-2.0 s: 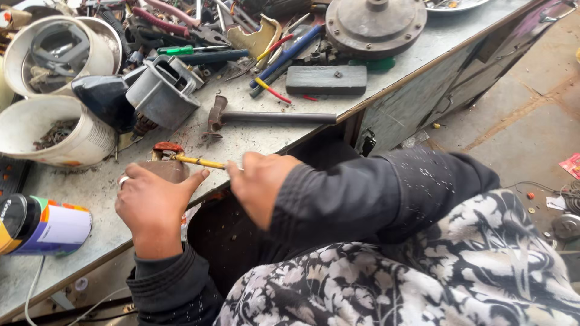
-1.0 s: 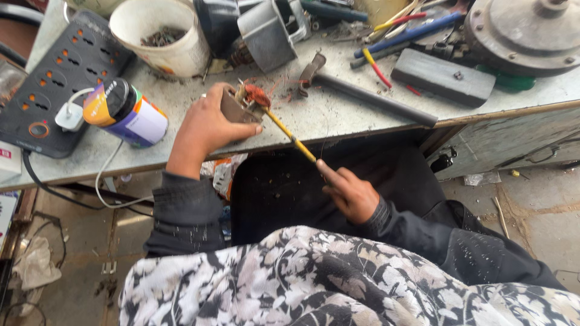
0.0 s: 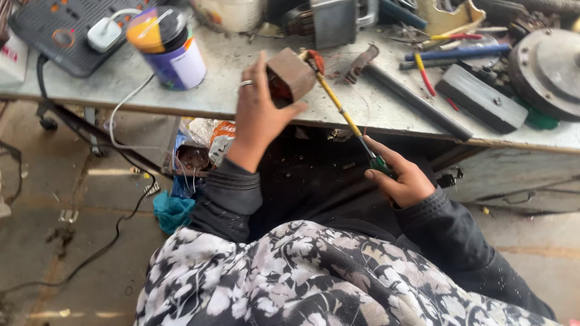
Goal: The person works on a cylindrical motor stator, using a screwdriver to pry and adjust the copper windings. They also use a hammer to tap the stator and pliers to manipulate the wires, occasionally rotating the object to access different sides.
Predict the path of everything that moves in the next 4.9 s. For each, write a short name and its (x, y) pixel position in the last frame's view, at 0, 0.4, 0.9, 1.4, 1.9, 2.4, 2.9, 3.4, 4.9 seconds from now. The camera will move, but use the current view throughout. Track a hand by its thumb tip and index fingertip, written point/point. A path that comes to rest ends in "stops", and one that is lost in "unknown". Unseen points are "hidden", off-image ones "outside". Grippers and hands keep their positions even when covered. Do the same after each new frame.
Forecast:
motor stator with copper windings: (291, 76) (294, 79) (298, 82) (281, 79) (278, 82) (295, 88) (295, 96) (309, 82) (289, 84)
screwdriver with green handle and yellow shaft: (353, 127) (352, 131) (338, 140) (321, 139) (330, 129) (323, 123) (332, 129) (338, 114) (328, 111)
left hand: (307, 108)/(257, 53) (310, 99)/(272, 52) (311, 106)/(269, 60) (296, 103)/(274, 57) (293, 118)/(273, 58) (310, 113)/(284, 76) (297, 127)/(287, 74) (323, 113)/(307, 61) (301, 115)/(292, 64)
right hand: (368, 179)/(366, 138) (366, 175)/(367, 139) (350, 184)/(335, 171) (327, 185)/(331, 172) (349, 176)/(354, 157) (342, 173)/(342, 165) (348, 172)/(342, 168) (346, 163)/(342, 168) (351, 158)/(355, 142)

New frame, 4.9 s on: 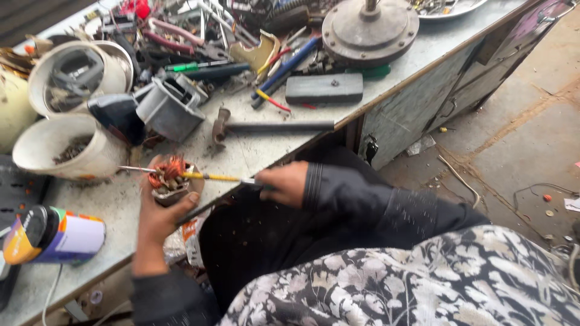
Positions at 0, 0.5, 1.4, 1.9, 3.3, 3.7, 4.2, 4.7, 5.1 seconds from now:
motor stator with copper windings: (170, 181) (170, 187) (169, 175) (183, 165) (185, 169) (192, 180) (191, 165) (176, 169) (151, 186)
screwdriver with green handle and yellow shaft: (216, 177) (221, 179) (220, 190) (238, 193) (238, 199) (244, 212) (242, 198) (250, 195) (294, 134)
left hand: (197, 197)/(165, 163) (187, 203)/(160, 181) (203, 182)/(144, 162) (210, 175)/(139, 157) (207, 187)/(162, 166) (206, 194)/(172, 164) (209, 183)/(169, 152) (202, 174)/(155, 160) (189, 189)/(127, 181)
right hand: (262, 197)/(258, 181) (272, 196)/(273, 181) (263, 230)/(262, 214) (260, 217)/(261, 224) (263, 244)/(265, 233) (268, 253)/(266, 241) (268, 237)/(270, 232) (291, 233)/(280, 225) (336, 181)/(323, 146)

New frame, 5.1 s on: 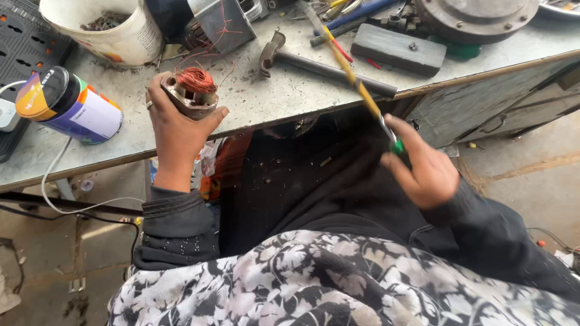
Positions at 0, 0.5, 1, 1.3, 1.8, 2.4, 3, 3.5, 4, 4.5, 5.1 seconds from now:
motor stator with copper windings: (191, 93) (208, 102) (250, 117) (277, 166) (297, 207) (318, 249) (333, 244) (333, 243) (315, 214) (322, 241) (326, 248)
screwdriver with green handle and yellow shaft: (364, 94) (332, 46) (321, 65) stops
left hand: (226, 113)/(168, 77) (236, 119)/(183, 83) (268, 135)/(225, 94) (295, 198)/(284, 141) (308, 279)/(325, 239) (327, 263)/(328, 241) (339, 258)/(328, 238) (339, 260)/(344, 229) (322, 239)/(313, 210) (330, 261)/(331, 223) (333, 266)/(337, 232)
right hand: (385, 163)/(389, 120) (374, 65)/(362, 51) (363, 138)/(343, 127) (300, 227)/(279, 203) (315, 268)/(310, 260) (353, 268)/(346, 260) (352, 248)/(337, 233) (361, 248)/(351, 235) (335, 209)/(327, 205) (343, 248)/(349, 231) (359, 263)/(363, 243)

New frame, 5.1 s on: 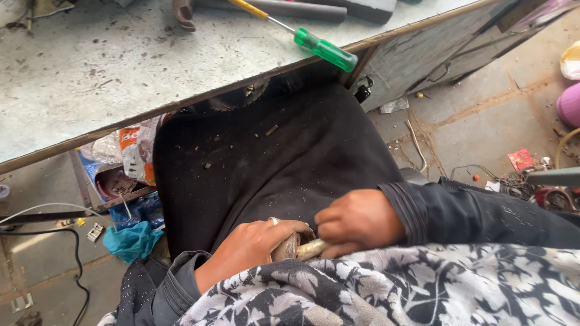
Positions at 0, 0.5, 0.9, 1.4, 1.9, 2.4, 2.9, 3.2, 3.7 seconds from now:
motor stator with copper windings: (295, 248) (285, 232) (291, 239) (274, 234) (276, 200) (264, 231) (278, 224) (278, 226) (284, 225)
left hand: (303, 268)/(305, 228) (299, 255)/(297, 213) (299, 267)/(299, 223) (283, 270)/(296, 200) (282, 222)/(256, 172) (284, 256)/(277, 205) (289, 249)/(279, 208) (291, 250)/(284, 193) (288, 251)/(289, 204)
right hand: (332, 261)/(334, 238) (298, 237)/(313, 226) (304, 225)/(322, 222) (293, 257)/(305, 235) (290, 199)/(287, 173) (284, 239)/(271, 221) (304, 223)/(284, 206) (297, 222)/(280, 208) (326, 217)/(310, 202)

